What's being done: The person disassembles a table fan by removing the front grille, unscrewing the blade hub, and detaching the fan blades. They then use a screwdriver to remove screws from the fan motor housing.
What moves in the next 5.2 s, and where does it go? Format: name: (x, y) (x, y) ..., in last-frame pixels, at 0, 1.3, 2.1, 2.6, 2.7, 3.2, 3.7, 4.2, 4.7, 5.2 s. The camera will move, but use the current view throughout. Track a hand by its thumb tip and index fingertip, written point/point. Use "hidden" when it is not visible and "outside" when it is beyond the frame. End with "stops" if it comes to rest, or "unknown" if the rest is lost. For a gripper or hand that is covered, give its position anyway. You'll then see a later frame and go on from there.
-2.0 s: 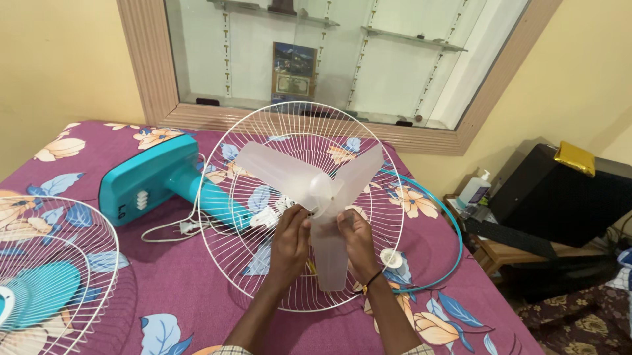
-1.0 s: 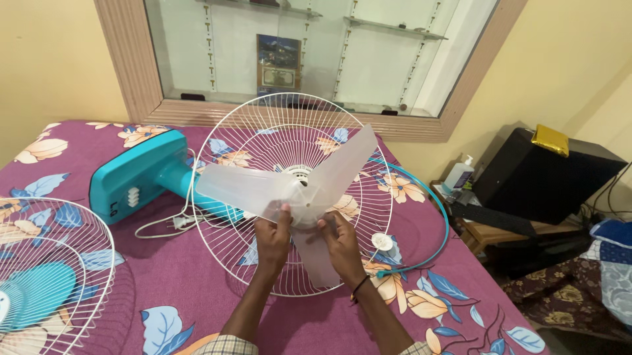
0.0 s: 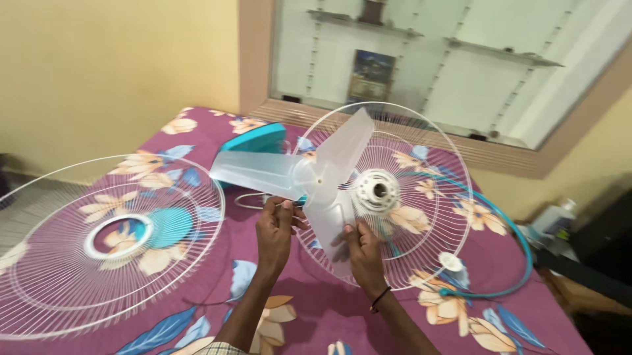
translucent three-blade fan propeller: (316, 179) (141, 229) (138, 235) stops
left hand: (287, 203)/(294, 203) (118, 258)/(112, 266) (141, 247)/(127, 246) (254, 213)/(246, 208) (276, 216)/(271, 205) (316, 205)/(292, 180) (351, 206)/(344, 189) (373, 213)/(364, 184) (377, 215)/(367, 185) (313, 186)/(302, 172)
right hand: (348, 225)/(340, 232) (182, 238)/(177, 228) (186, 236)/(184, 222) (279, 229)/(275, 221) (300, 232)/(295, 224) (393, 228)/(387, 221) (399, 228)/(396, 218) (381, 201)/(382, 191) (378, 199)/(378, 192) (376, 205)/(377, 193)

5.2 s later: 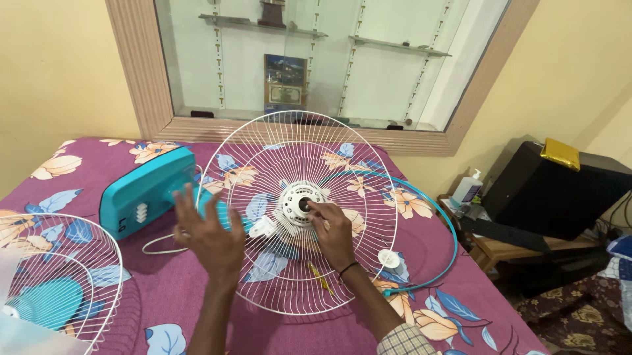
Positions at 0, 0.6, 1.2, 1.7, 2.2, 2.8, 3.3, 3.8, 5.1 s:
teal table fan body with white rear grille: (253, 226) (253, 226) (258, 225) (260, 221) (263, 226) (266, 225) (273, 215) (279, 200) (280, 208)
left hand: (233, 211)/(216, 196) (210, 221)/(226, 214) (213, 222)/(230, 215) (224, 224)/(233, 217) (200, 233)/(234, 219) (234, 219)/(237, 216) (246, 208)/(242, 212) (255, 207)/(252, 208) (270, 253)/(267, 240)
right hand: (309, 216)/(308, 204) (386, 227)/(404, 212) (378, 231)/(376, 236) (350, 243)/(358, 245) (349, 245)/(343, 247) (352, 243)/(346, 242) (360, 237)/(352, 234) (357, 214)/(356, 208) (346, 235)/(363, 233)

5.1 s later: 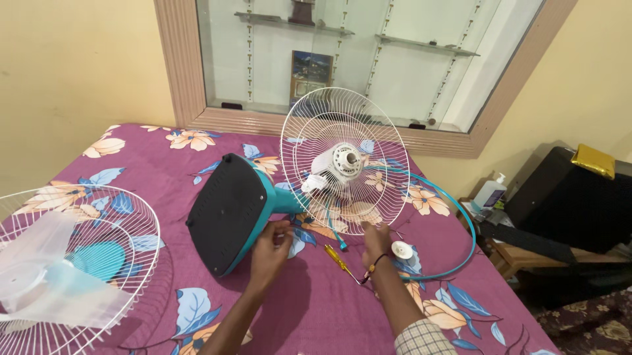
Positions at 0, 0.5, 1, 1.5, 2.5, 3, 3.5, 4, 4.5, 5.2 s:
teal table fan body with white rear grille: (301, 194) (300, 197) (296, 196) (300, 193) (312, 183) (310, 181) (307, 181) (304, 180) (312, 183) (318, 184)
yellow-handled screwdriver: (341, 263) (341, 263) (341, 263) (341, 263) (341, 263) (341, 263) (332, 251) (341, 234) (372, 229) (370, 210)
left hand: (291, 232)/(289, 220) (220, 228)/(217, 222) (209, 229)/(195, 222) (206, 217)/(191, 213) (261, 195)/(262, 202) (245, 210)/(252, 208) (246, 210)/(246, 210) (253, 208)/(237, 196) (285, 222)/(250, 186) (300, 223)/(253, 186)
right hand: (363, 223)/(380, 223) (306, 231)/(319, 214) (243, 248)/(262, 222) (274, 235)/(277, 214) (327, 211)/(327, 194) (347, 216)/(348, 207) (332, 249)/(331, 240) (339, 238)/(342, 226) (379, 222)/(385, 215) (389, 207)/(391, 207)

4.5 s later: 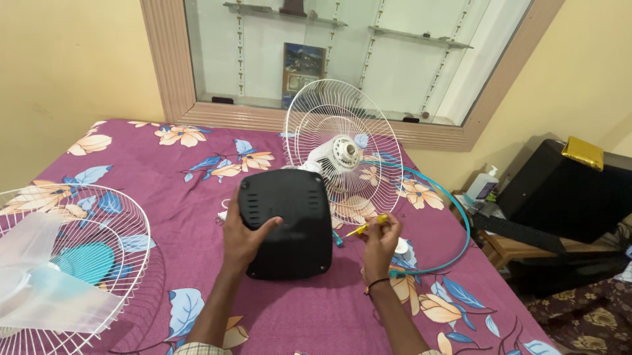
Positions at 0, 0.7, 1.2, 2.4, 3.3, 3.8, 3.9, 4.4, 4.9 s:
yellow-handled screwdriver: (367, 226) (366, 207) (339, 207) (366, 206) (361, 193) (360, 192) (359, 191) (358, 191) (354, 196)
left hand: (280, 221)/(243, 185) (295, 222)/(246, 185) (293, 204)/(251, 169) (323, 209)/(310, 169) stops
right hand: (374, 219)/(381, 212) (385, 204)/(387, 204) (355, 205)/(357, 205) (382, 202)/(381, 201) (365, 192)/(375, 195) (360, 188)/(373, 198) (357, 187)/(370, 197) (352, 187)/(366, 186) (343, 191)/(354, 192)

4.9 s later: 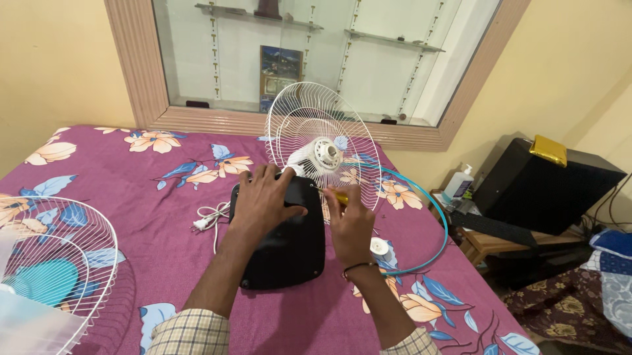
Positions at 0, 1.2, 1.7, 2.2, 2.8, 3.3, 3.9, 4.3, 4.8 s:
right hand: (326, 192)/(336, 192) (323, 191)/(331, 187) (337, 207)/(338, 206) (349, 198)/(348, 194) (345, 196)/(346, 194) (328, 199)/(326, 190) (351, 198)/(350, 197) (347, 196)/(347, 195) (344, 196)/(345, 196)

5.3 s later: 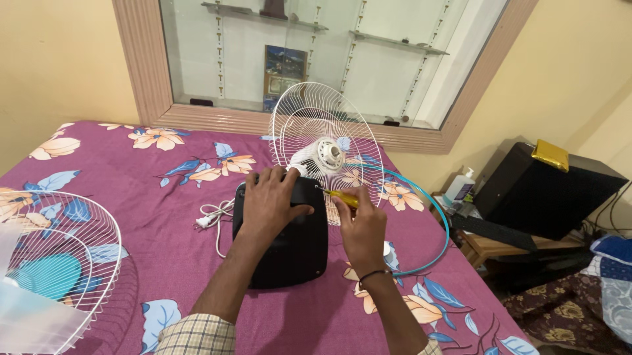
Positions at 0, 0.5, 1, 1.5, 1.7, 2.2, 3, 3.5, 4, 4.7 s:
yellow-handled screwdriver: (342, 196) (342, 201) (350, 202) (345, 199) (341, 196) (347, 199) (344, 201) (339, 198) (355, 199) (346, 200)
right hand: (335, 199)/(342, 195) (340, 207)/(341, 196) (355, 200)/(352, 202) (343, 197)/(349, 198) (334, 197)/(344, 193) (348, 197)/(351, 198) (345, 201)/(348, 201) (338, 201)/(339, 190) (356, 196)/(359, 195) (348, 197)/(349, 200)

